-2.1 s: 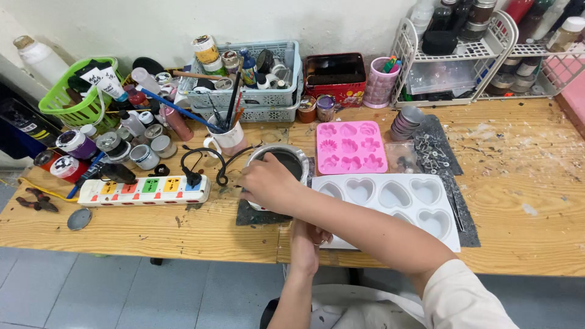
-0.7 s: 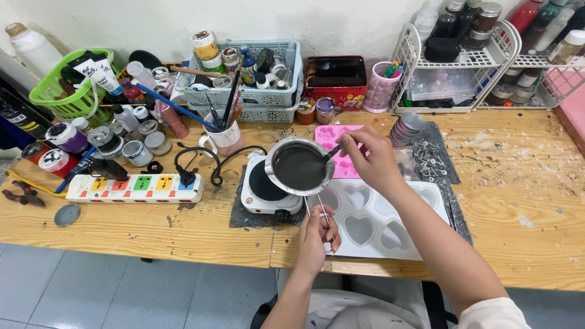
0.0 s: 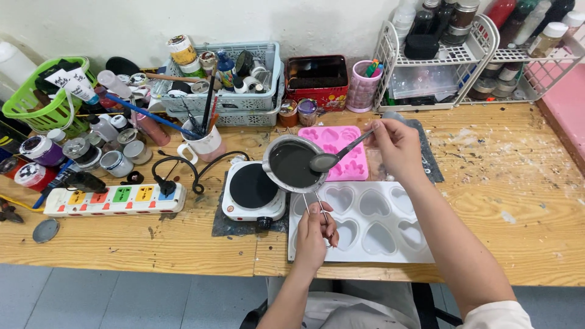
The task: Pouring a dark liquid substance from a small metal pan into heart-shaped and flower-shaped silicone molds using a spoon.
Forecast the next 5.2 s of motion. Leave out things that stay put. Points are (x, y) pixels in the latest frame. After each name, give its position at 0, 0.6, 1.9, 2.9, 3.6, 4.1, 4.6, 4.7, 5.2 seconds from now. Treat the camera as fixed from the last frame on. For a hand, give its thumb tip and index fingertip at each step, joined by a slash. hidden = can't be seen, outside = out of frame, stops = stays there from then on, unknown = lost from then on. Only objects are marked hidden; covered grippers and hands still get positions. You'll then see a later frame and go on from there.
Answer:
small metal pan with wire handle: (295, 166) (269, 166) (253, 186) (312, 171) (315, 168) (302, 164) (306, 165) (309, 165) (322, 165)
metal spoon: (344, 151) (361, 153) (357, 144) (342, 160) (362, 157) (383, 155) (381, 148) (378, 143) (351, 152)
left hand: (311, 206)/(331, 211) (285, 206)/(307, 209) (264, 226)/(287, 228) (326, 213)/(344, 220) (329, 209)/(346, 218) (316, 202)/(334, 209) (320, 203)/(338, 210) (323, 204)/(340, 211) (335, 206)/(350, 214)
right hand: (375, 124)/(365, 130) (390, 129)/(383, 133) (373, 139)/(372, 135) (360, 154)/(359, 150) (397, 130)/(390, 134) (411, 134)/(405, 137) (396, 142)/(394, 140) (404, 134)/(401, 134) (367, 140)/(364, 140)

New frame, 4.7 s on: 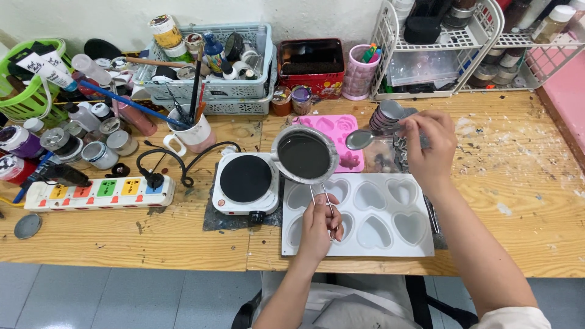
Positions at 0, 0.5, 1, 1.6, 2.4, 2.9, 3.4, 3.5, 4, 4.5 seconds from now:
small metal pan with wire handle: (304, 157) (317, 157) (312, 159) (302, 156) (317, 151) (319, 148) (316, 148) (315, 148) (304, 148) (305, 147)
metal spoon: (376, 134) (348, 144) (363, 143) (380, 143) (355, 129) (348, 143) (357, 135) (361, 132) (377, 128) (375, 121)
left hand: (318, 197)/(336, 204) (331, 199)/(347, 208) (327, 199)/(343, 207) (318, 195)/(334, 202) (328, 188)/(344, 196) (332, 187)/(348, 196) (329, 185)/(345, 194) (327, 185)/(344, 192) (318, 186)/(335, 192) (319, 184)/(336, 191)
right hand: (403, 125)/(400, 125) (365, 131)/(362, 131) (401, 116)/(393, 121) (406, 124)/(403, 125) (387, 115)/(382, 113) (374, 119)/(370, 121) (393, 107)/(384, 112) (398, 104)/(391, 109) (406, 107)/(401, 111) (391, 116)/(392, 113)

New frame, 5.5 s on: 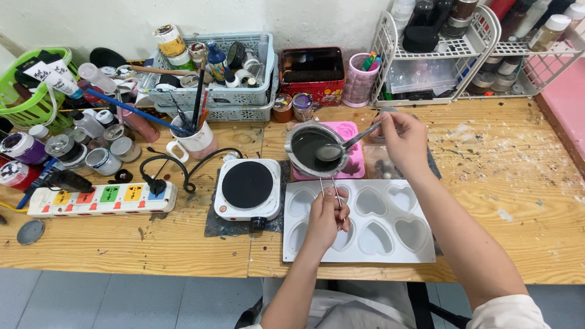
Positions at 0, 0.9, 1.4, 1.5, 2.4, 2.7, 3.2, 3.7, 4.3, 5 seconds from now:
small metal pan with wire handle: (316, 152) (301, 149) (297, 150) (297, 151) (303, 151) (302, 151) (288, 146) (279, 145) (291, 149) (299, 150)
metal spoon: (349, 143) (375, 132) (374, 124) (373, 122) (332, 144) (338, 139) (354, 128) (353, 131) (332, 126) (337, 138)
left hand: (329, 188)/(345, 198) (314, 187)/(331, 194) (310, 188)/(327, 195) (310, 189)/(328, 195) (316, 191)/(333, 200) (315, 190)/(332, 197) (303, 184)/(320, 190) (296, 186)/(314, 192) (306, 188)/(323, 195) (312, 189)/(329, 196)
right hand: (383, 115)/(375, 121) (397, 117)/(396, 116) (405, 109)/(402, 109) (411, 102)/(406, 104) (358, 117)/(354, 121) (371, 110)/(365, 115) (387, 100)/(380, 104) (368, 120)/(369, 116) (364, 108)/(362, 107) (367, 109)/(362, 113)

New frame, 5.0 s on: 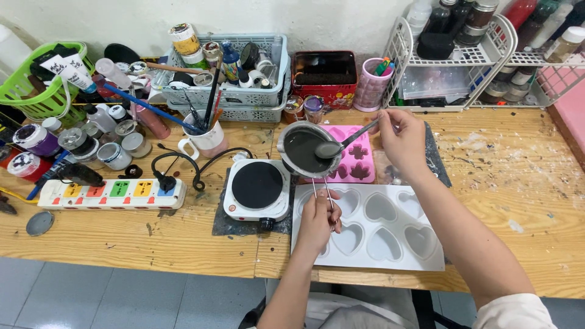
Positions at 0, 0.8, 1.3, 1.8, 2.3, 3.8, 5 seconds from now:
small metal pan with wire handle: (309, 152) (272, 159) (248, 181) (251, 182) (256, 182) stops
metal spoon: (347, 141) (360, 138) (360, 135) (363, 129) (279, 163) (361, 157) (367, 139)
left hand: (321, 191)/(337, 199) (282, 201)/(303, 208) (259, 223)/(283, 227) (267, 222)/(290, 223) (294, 217)/(308, 213) (289, 220)/(302, 215) (295, 220)/(307, 211)
right hand: (380, 114)/(374, 117) (377, 125)/(378, 123) (375, 131)/(374, 127) (403, 115)/(395, 117) (300, 158)/(298, 150) (395, 136)/(389, 138) (400, 127)/(397, 126)

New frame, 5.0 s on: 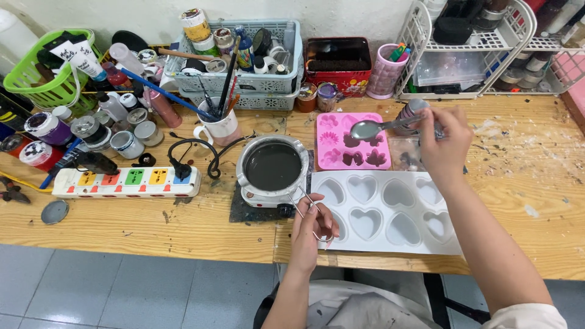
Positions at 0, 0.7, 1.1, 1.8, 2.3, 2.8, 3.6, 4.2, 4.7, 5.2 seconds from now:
metal spoon: (385, 126) (297, 146) (301, 153) (337, 137) (360, 140) (354, 138) (300, 139) (305, 147) (347, 135) (359, 138)
right hand: (420, 114)/(416, 112) (314, 141)/(314, 135) (326, 124)/(322, 125) (374, 106)/(368, 111) (387, 117)/(386, 119) (372, 130)/(371, 127) (330, 129)/(328, 124) (336, 114)/(330, 117) (381, 105)/(376, 109) (381, 122)/(382, 121)

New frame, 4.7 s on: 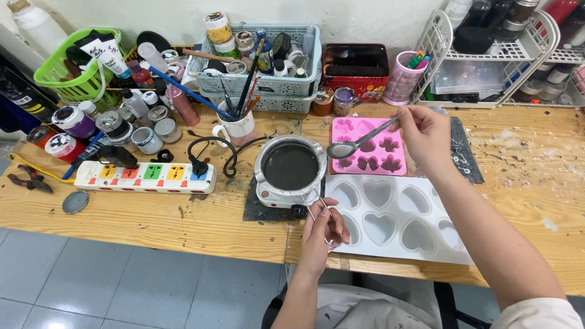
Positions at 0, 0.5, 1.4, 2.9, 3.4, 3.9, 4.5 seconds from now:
metal spoon: (362, 140) (374, 143) (350, 128) (378, 141) (373, 140) (362, 128) (316, 151)
right hand: (398, 111)/(392, 115) (397, 128)/(397, 127) (396, 110)/(393, 109) (410, 119)/(407, 120) (399, 124)/(399, 122) (409, 103)/(400, 106) (328, 145)/(327, 138)

